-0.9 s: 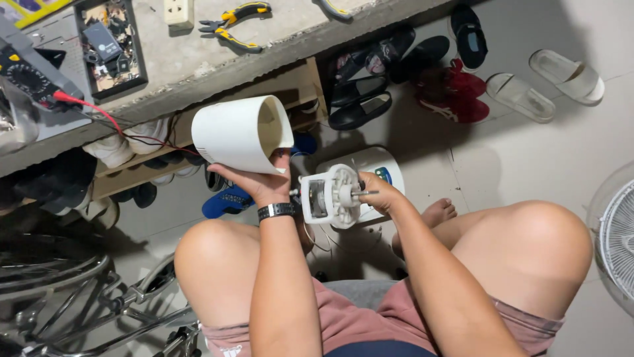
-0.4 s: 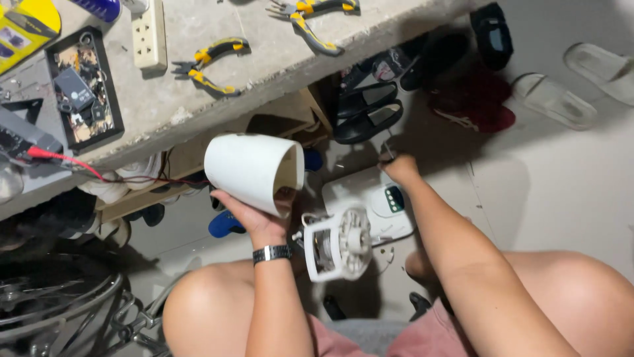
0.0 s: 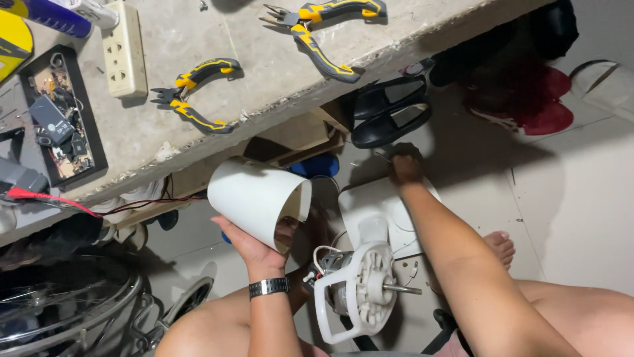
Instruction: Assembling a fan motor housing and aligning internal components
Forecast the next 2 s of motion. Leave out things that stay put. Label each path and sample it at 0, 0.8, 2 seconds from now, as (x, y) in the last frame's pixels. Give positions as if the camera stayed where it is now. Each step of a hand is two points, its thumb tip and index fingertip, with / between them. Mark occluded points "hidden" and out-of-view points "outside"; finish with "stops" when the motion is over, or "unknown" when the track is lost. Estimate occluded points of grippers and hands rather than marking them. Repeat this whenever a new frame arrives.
white plastic motor cover: (259, 203) (236, 184) hidden
thin metal rod: (383, 156) (437, 137) (460, 227)
left hand: (213, 210)/(246, 186) (174, 227)/(225, 154) (301, 230)/(296, 210)
right hand: (395, 163)/(395, 171) (437, 152)/(439, 148) (449, 256)/(447, 252)

